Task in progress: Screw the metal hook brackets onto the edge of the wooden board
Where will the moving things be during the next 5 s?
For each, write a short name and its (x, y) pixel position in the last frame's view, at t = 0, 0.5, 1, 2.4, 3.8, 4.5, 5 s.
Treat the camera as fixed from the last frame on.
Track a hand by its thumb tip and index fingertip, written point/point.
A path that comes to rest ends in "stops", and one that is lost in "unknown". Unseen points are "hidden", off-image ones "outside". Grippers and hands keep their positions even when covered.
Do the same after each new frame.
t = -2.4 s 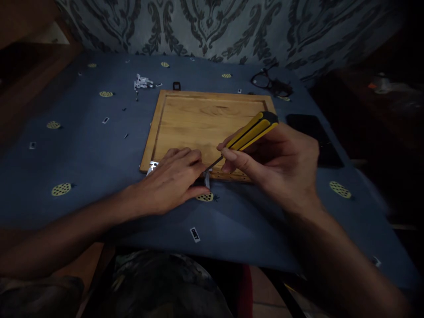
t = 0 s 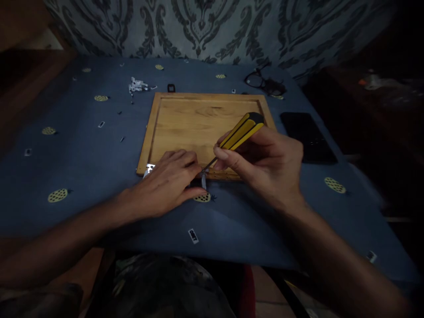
yellow and black screwdriver: (232, 142) (228, 142) (234, 144) (240, 137) (275, 124) (238, 141) (234, 139)
right hand: (206, 156)/(223, 155) (212, 160)/(211, 152) (216, 163)/(218, 154) (214, 154)/(227, 155) (223, 138)/(247, 142) (211, 162)/(226, 152) (215, 155)/(219, 151)

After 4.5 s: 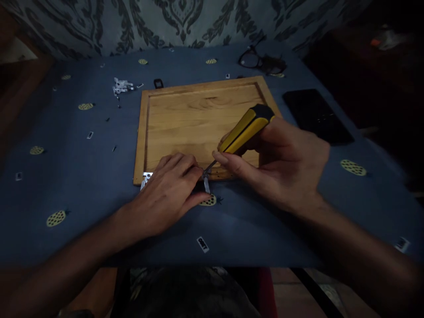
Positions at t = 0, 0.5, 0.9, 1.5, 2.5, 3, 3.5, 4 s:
yellow and black screwdriver: (237, 140) (233, 140) (233, 145) (246, 133) (238, 137) stops
left hand: (211, 193)/(204, 178) (209, 193)/(202, 181) (210, 195)/(202, 180) (210, 193)/(201, 180) (209, 194)/(201, 172) (210, 193)/(202, 175) (204, 199)/(194, 173) (199, 194)/(196, 174)
right hand: (209, 168)/(225, 153) (212, 161)/(216, 154) (205, 165)/(225, 160) (214, 149)/(242, 152) (209, 158)/(226, 159) (207, 160)/(227, 161) (209, 158)/(228, 156) (209, 156)/(227, 157)

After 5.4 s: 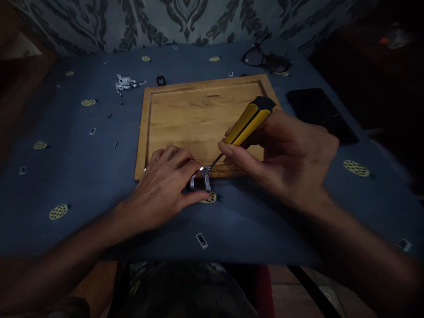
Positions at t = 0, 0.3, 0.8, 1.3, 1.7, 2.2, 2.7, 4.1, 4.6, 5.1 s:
yellow and black screwdriver: (241, 133) (241, 132) (250, 134) (245, 136) (241, 140) (239, 141) (235, 141) (238, 139) (235, 139) (239, 142)
right hand: (211, 153)/(232, 154) (209, 155)/(233, 155) (214, 158)/(235, 156) (212, 163)/(228, 153) (210, 165)/(226, 156) (205, 172)/(225, 154) (209, 165)/(220, 151) (209, 163)/(227, 147) (211, 160)/(219, 149) (212, 161)/(230, 158)

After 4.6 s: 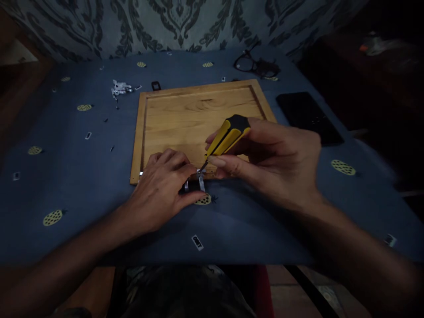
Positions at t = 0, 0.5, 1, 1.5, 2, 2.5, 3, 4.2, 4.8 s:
yellow and black screwdriver: (223, 143) (228, 146) (274, 142) (232, 143) (226, 145) (229, 145) (287, 123) (228, 143) (226, 144)
right hand: (201, 163)/(210, 152) (203, 164)/(220, 161) (214, 163)/(237, 155) (201, 168)/(223, 156) (198, 169)/(214, 147) (200, 167)/(218, 157) (227, 163)/(240, 135) (198, 167)/(217, 153) (202, 168)/(215, 156)

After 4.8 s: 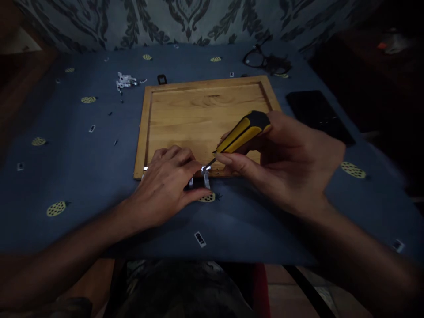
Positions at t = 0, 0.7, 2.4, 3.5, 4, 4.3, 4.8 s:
yellow and black screwdriver: (237, 140) (249, 131) (271, 130) (238, 141) (242, 144) (242, 143) (272, 127)
right hand: (210, 164)/(225, 152) (215, 155)/(234, 145) (218, 153)/(240, 149) (208, 164)/(214, 141) (209, 165)/(229, 157) (205, 168)/(237, 160) (224, 149)/(245, 149)

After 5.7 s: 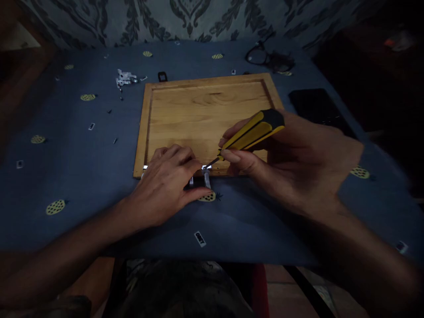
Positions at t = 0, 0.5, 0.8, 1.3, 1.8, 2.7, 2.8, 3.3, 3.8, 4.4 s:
yellow and black screwdriver: (245, 138) (247, 136) (274, 123) (250, 135) (246, 140) (246, 140) (245, 139) (248, 138) (301, 110) (252, 133)
right hand: (213, 162)/(225, 154) (214, 163)/(225, 155) (229, 141)/(238, 144) (216, 155)/(240, 152) (212, 156)/(230, 152) (211, 164)/(227, 156) (213, 162)/(228, 157) (219, 159)/(224, 157) (250, 129)/(246, 113) (222, 147)/(230, 147)

